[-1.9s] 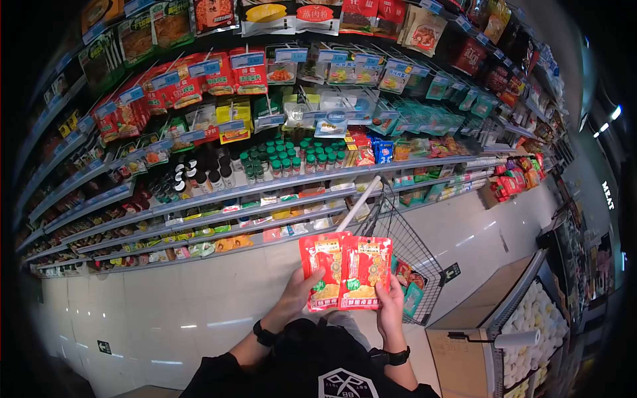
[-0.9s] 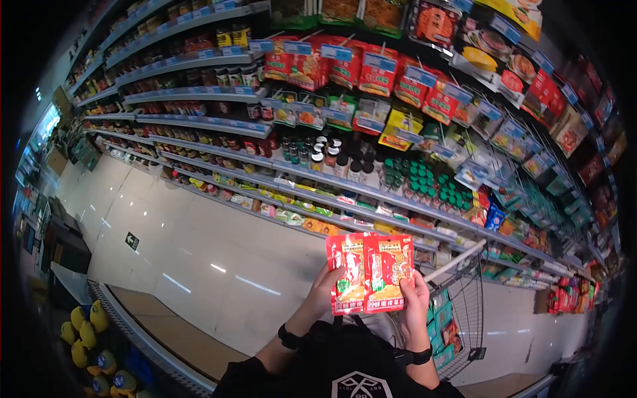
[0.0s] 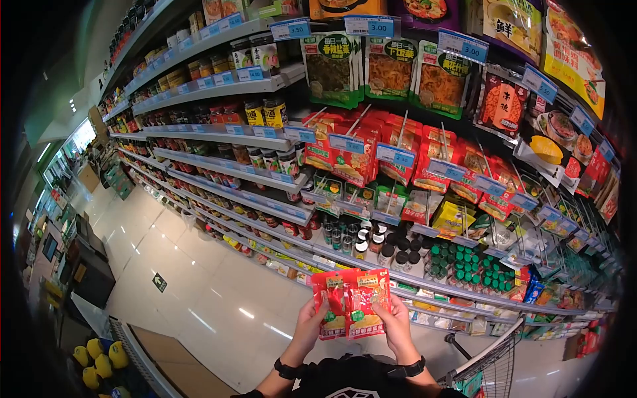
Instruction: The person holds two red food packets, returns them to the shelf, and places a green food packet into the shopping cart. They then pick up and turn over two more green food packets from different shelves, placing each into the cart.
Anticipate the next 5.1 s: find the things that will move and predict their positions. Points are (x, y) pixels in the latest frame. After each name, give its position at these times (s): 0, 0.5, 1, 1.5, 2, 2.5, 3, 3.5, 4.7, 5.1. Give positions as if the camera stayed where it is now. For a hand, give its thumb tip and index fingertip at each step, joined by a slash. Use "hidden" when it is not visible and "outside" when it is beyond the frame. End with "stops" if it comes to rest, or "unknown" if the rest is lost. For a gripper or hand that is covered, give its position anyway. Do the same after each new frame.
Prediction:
red food packet: (368, 302) (368, 285) (380, 273) (386, 248) (367, 189) (350, 173) (350, 171) (354, 152) stops
red food packet: (332, 304) (330, 285) (340, 272) (311, 261) (307, 193) (290, 174) (296, 175) (322, 201) (350, 177) (345, 170)
left hand: (326, 303)/(333, 296) (316, 283)/(326, 279) (327, 271)/(334, 265) (320, 246)/(330, 253) (320, 164)/(345, 162) (302, 149)/(334, 143) (307, 154)/(334, 147) (340, 167)/(347, 165) (339, 178)/(331, 155) (337, 179)/(323, 150)
right hand: (375, 305)/(376, 293) (390, 283)/(384, 275) (395, 271)/(390, 263) (399, 247)/(400, 241) (372, 193)/(378, 187) (357, 178)/(363, 170) (358, 179)/(364, 172) (358, 158)/(369, 171) (364, 178)/(364, 179) (359, 175)/(360, 170)

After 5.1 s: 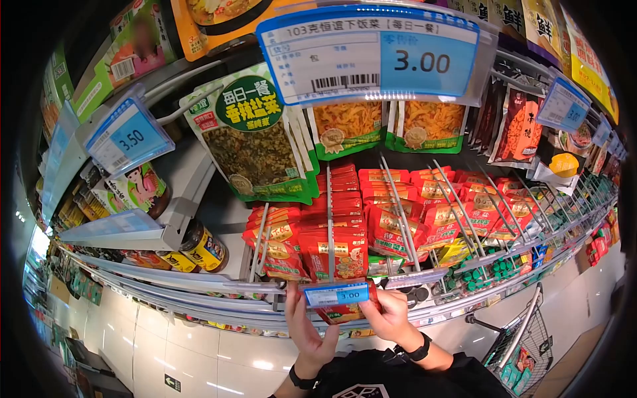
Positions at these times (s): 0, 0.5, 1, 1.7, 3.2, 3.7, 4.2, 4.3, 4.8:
red food packet: (338, 302) (336, 277) (344, 272) hidden hidden hidden hidden hidden hidden
left hand: (336, 324)/(298, 293) (338, 331)/(303, 288) (352, 305)/(348, 279) (397, 336)/(395, 325) unknown
right hand: (360, 301)/(358, 292) (355, 286)/(355, 277) (366, 285)/(377, 275) (443, 344)/(446, 339) unknown

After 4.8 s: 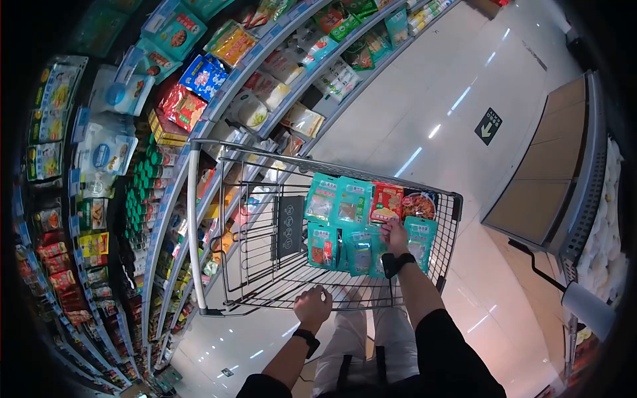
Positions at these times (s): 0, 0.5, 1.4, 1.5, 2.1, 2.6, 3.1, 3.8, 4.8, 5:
red food packet: (386, 203) (358, 347) outside outside (142, 373) (129, 380) stops
left hand: (325, 292)/(321, 294) (320, 304)/(322, 297) outside outside (145, 386)/(143, 379) (133, 386)/(131, 374) (131, 391)/(127, 379) (125, 388)/(121, 377) stops
right hand: (389, 219)/(387, 221) (375, 375)/(371, 363) outside outside (140, 381)/(139, 371) (127, 392)/(125, 389) (137, 378)/(136, 374) (127, 372)/(126, 368) (132, 394)/(122, 390) (137, 395)/(129, 393)

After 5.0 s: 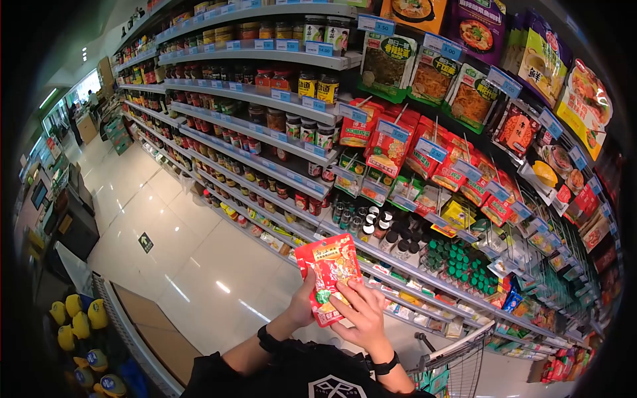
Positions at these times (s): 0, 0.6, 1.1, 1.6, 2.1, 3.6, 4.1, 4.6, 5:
red food packet: (331, 278) (332, 267) (333, 257) (279, 251) (321, 204) (386, 158) (393, 150) (386, 156) (386, 156)
left hand: (308, 267)/(338, 266) (309, 291)/(329, 262) (286, 304)/(297, 265) (275, 271)/(281, 248) (307, 205)/(314, 206) (391, 168)/(396, 149) (384, 168)/(395, 149) (360, 199)/(373, 188) (334, 246)/(343, 243)
right hand: (334, 319)/(332, 299) (335, 298)/(340, 281) (333, 277)/(336, 263) (278, 274)/(282, 250) (317, 223)/(342, 195) (392, 162)/(398, 158) (397, 159)/(403, 158) (387, 196)/(390, 194) (357, 217)/(363, 216)

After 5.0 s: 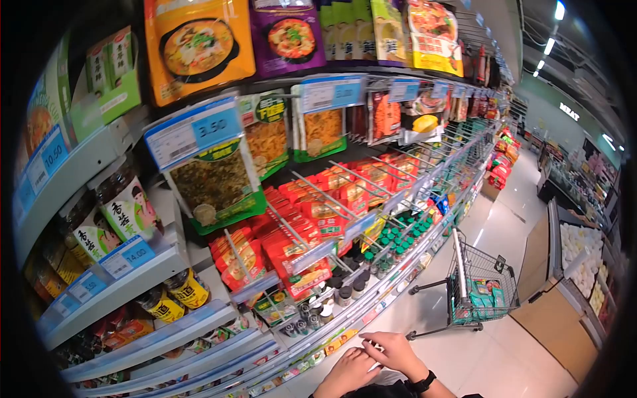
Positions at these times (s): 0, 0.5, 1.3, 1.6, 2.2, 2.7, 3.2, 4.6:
green and white food packet: hidden hidden (484, 287) (484, 287) (484, 287) (484, 287) (484, 287) (516, 304)
wire shopping cart: (480, 285) (480, 285) (480, 285) (480, 285) (486, 283) (487, 292) (487, 291) (507, 288)
left hand: (380, 370)/(377, 360) (468, 356)/(465, 351) (505, 317)/(507, 305) (472, 283)/(464, 268) (469, 282)/(461, 287) (483, 301)/(478, 311) (483, 308)/(482, 315) (499, 321)/(494, 319)
right hand: (368, 342)/(367, 335) (462, 336)/(457, 332) (528, 319)/(530, 312) (541, 300)/(541, 295) (546, 271)/(544, 270) (528, 285)/(526, 287) (498, 293)/(496, 297) (524, 316)/(519, 315)

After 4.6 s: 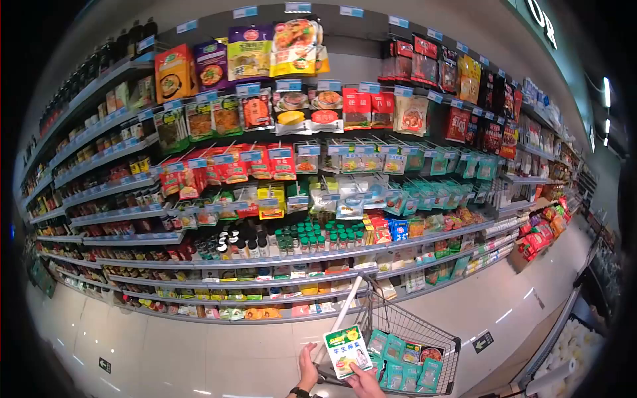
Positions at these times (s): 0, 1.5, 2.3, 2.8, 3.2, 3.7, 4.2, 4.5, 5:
green and white food packet: (347, 351) (268, 378) (352, 347) (400, 312) (398, 301) (413, 282) (403, 264) (396, 253) (374, 238)
wire shopping cart: (398, 346) (398, 350) (438, 333) (457, 322) (466, 316) (467, 313) stops
left hand: (313, 351)/(318, 347) (264, 390)/(262, 383) (344, 351)/(343, 347) (384, 318)/(388, 314) (406, 304)/(410, 308) (422, 284)/(437, 290) (420, 267)/(431, 271) (403, 257)/(413, 266) (360, 242)/(364, 248)
right hand: (351, 378)/(348, 371) (317, 372)/(335, 362) (394, 368)/(400, 356) (438, 354)/(440, 350) (453, 355)/(454, 351) (461, 318)/(461, 312) (441, 274)/(436, 263) (413, 271)/(410, 252) (385, 245)/(380, 241)

